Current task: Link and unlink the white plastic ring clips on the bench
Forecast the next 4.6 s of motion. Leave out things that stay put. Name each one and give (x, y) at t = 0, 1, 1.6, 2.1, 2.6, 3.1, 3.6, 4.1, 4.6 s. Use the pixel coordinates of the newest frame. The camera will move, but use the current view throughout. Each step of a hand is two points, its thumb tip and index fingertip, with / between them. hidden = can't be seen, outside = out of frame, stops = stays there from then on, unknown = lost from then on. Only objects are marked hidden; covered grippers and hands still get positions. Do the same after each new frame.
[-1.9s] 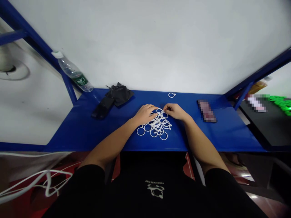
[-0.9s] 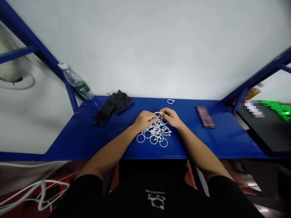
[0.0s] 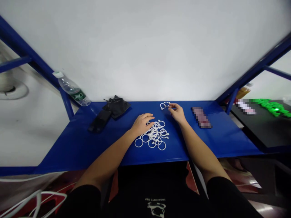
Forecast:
white plastic ring clip: hidden (154, 119) (155, 120) (156, 114) (155, 108) stops
white plastic ring clip: hidden hidden hidden hidden (148, 117) (149, 119) (152, 119) (153, 120) (154, 114)
left hand: (153, 121)/(154, 118) (154, 122)/(154, 122) (154, 121)/(154, 121) (150, 122)/(150, 123) (150, 117)/(149, 115) (149, 119)/(152, 108) (151, 121)/(155, 109) (152, 121)/(155, 110) (150, 117)/(151, 107)
right hand: (167, 108)/(168, 105) (157, 117)/(154, 115) (158, 118)/(158, 120) (162, 114)/(159, 111) (157, 118)/(155, 113) (153, 120)/(149, 118) (154, 121)/(152, 120) (155, 122)/(153, 121) (159, 114)/(155, 112)

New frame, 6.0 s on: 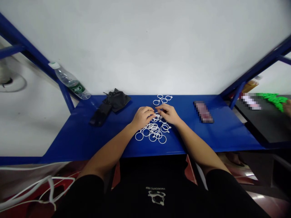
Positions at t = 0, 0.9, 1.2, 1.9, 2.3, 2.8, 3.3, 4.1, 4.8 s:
white plastic ring clip: (156, 114) (155, 115) (160, 106) (168, 99) stops
white plastic ring clip: hidden hidden (158, 116) (158, 116) (157, 115) (156, 112) (155, 113) (160, 104) (160, 104)
left hand: (156, 115)/(154, 115) (156, 115)/(154, 117) (153, 112)/(152, 108) (152, 116)/(152, 115) (154, 116)/(154, 114) (153, 112)/(151, 115) (153, 112)/(151, 115) (146, 117)/(145, 118) (149, 117)/(147, 113)
right hand: (158, 111)/(155, 110) (159, 115)/(156, 116) (164, 106)/(159, 103) (158, 118)/(155, 116) (156, 113)/(154, 115) (155, 113)/(153, 112) (160, 113)/(157, 115) (162, 108)/(159, 103) (154, 115)/(151, 113)

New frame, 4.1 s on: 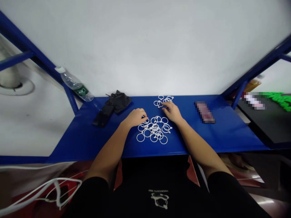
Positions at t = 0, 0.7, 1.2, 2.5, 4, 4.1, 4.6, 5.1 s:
white plastic ring clip: (145, 120) (146, 115) (151, 117) (164, 104) hidden hidden hidden hidden
white plastic ring clip: hidden hidden hidden (153, 117) (172, 104) stops
left hand: (147, 118)/(146, 119) (150, 118)/(148, 114) (153, 115)/(153, 116) (151, 115)/(152, 116) (152, 118)/(154, 114) (153, 117)/(155, 112) (154, 114)/(152, 117) (154, 114)/(153, 117)
right hand: (163, 109)/(159, 105) (154, 116)/(152, 114) (155, 116)/(153, 116) (155, 116)/(153, 114) (157, 119)/(154, 119) (156, 116)/(154, 116) stops

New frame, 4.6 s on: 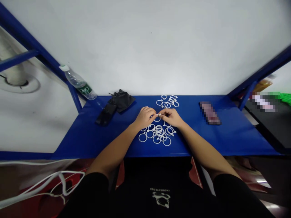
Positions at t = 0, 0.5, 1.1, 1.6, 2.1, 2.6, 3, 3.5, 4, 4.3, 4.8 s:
white plastic ring clip: (157, 117) (158, 115) (158, 116) (166, 107) (165, 106) (165, 106) (165, 106) hidden hidden hidden hidden
white plastic ring clip: hidden hidden hidden (148, 118) (154, 115) (155, 115) (154, 118) (161, 109) (167, 108) hidden hidden
white plastic ring clip: hidden hidden (167, 123) (167, 123) (167, 123) (167, 123) (167, 123) (167, 123) (167, 122) (161, 117) (156, 116)
left hand: (157, 114)/(155, 117) (157, 114)/(156, 117) (159, 116)/(157, 117) (146, 116)/(147, 116) (153, 113)/(155, 109) (155, 115)/(156, 115) (153, 117)/(153, 118) (154, 116)/(159, 109) (155, 120)/(158, 119) (156, 117)/(159, 115) (153, 115)/(156, 115)
right hand: (159, 116)/(158, 116) (159, 116)/(157, 115) (162, 115)/(159, 116) (163, 110)/(160, 106) (154, 119)/(153, 114) (157, 116)/(159, 119) (155, 119)/(158, 121) (161, 110)/(160, 109) (167, 121)/(162, 121) (161, 115)/(160, 116) (157, 117)/(158, 117)

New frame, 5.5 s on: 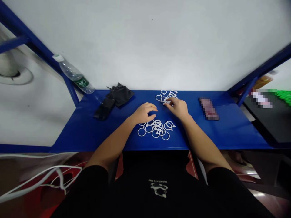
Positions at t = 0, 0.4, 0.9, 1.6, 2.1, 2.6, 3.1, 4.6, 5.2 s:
white plastic ring clip: (170, 124) (170, 124) (169, 124) (157, 113) (157, 113) (157, 110) (166, 100) hidden hidden
white plastic ring clip: hidden hidden hidden (165, 122) (165, 122) (165, 122) (165, 122) (157, 114) (157, 113)
left hand: (155, 115)/(158, 112) (155, 119)/(156, 121) (153, 112)/(156, 112) (156, 111)/(156, 112) (157, 112)/(155, 115) (157, 111)/(157, 110) (155, 112)/(156, 107) (156, 110)/(155, 113) (157, 112)/(155, 113)
right hand: (165, 103)/(166, 101) (161, 108)/(161, 106) (168, 123)/(167, 121) (159, 109)/(159, 107) (160, 113)/(159, 113) (162, 110)/(158, 110) (168, 109)/(161, 103) (159, 112)/(157, 112) (161, 111)/(159, 112)

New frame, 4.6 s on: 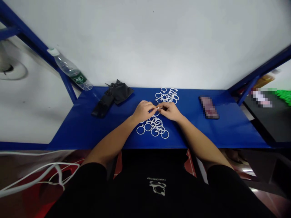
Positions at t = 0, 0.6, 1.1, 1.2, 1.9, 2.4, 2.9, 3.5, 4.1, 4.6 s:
white plastic ring clip: (156, 112) (156, 111) (165, 97) (164, 98) hidden hidden hidden hidden hidden hidden
white plastic ring clip: hidden hidden (153, 118) (153, 118) (154, 109) (154, 111) (166, 102) (166, 100) stops
left hand: (156, 108)/(154, 111) (157, 110)/(155, 111) (157, 120)/(157, 116) (157, 121)/(156, 119) (154, 107)/(155, 105) (151, 109)/(153, 111) (150, 116)/(152, 116) (154, 110)/(155, 111) (155, 107)/(154, 111) (155, 105)/(155, 110)
right hand: (158, 110)/(156, 110) (160, 110)/(158, 110) (170, 99)/(165, 96) (170, 98)/(166, 96) (157, 109)/(158, 111) (155, 112)/(156, 113) (162, 104)/(164, 104) (156, 115)/(155, 111) (158, 109)/(155, 109) (159, 108)/(157, 110)

